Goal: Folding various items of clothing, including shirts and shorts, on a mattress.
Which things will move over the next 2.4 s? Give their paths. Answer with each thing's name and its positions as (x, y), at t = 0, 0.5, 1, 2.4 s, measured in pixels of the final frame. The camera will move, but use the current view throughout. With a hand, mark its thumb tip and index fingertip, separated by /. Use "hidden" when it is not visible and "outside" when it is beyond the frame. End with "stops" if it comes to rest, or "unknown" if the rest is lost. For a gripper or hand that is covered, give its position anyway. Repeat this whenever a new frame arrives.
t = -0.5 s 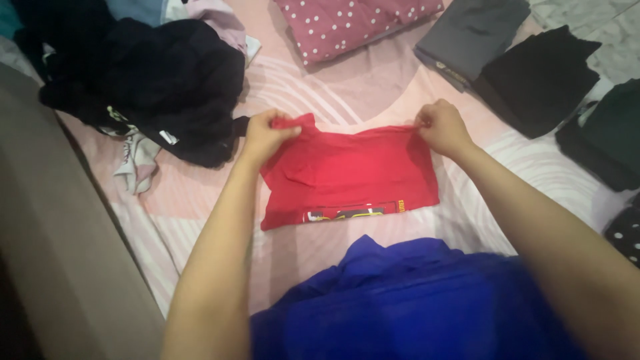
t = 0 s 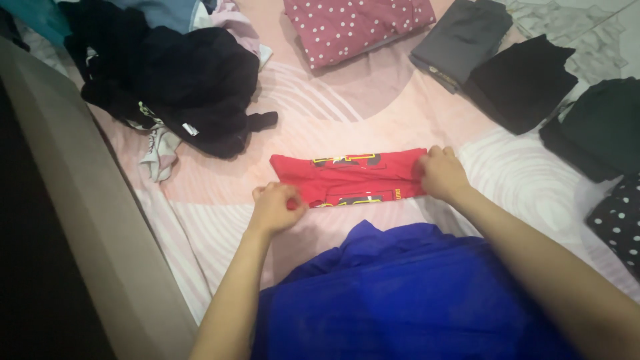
left hand: (303, 207)/(299, 202) (338, 185)/(318, 155) (320, 185)/(299, 162) (327, 172)/(305, 151)
right hand: (422, 173)/(418, 168) (383, 166)/(390, 142) (416, 151)/(428, 157) (414, 155)/(426, 132)

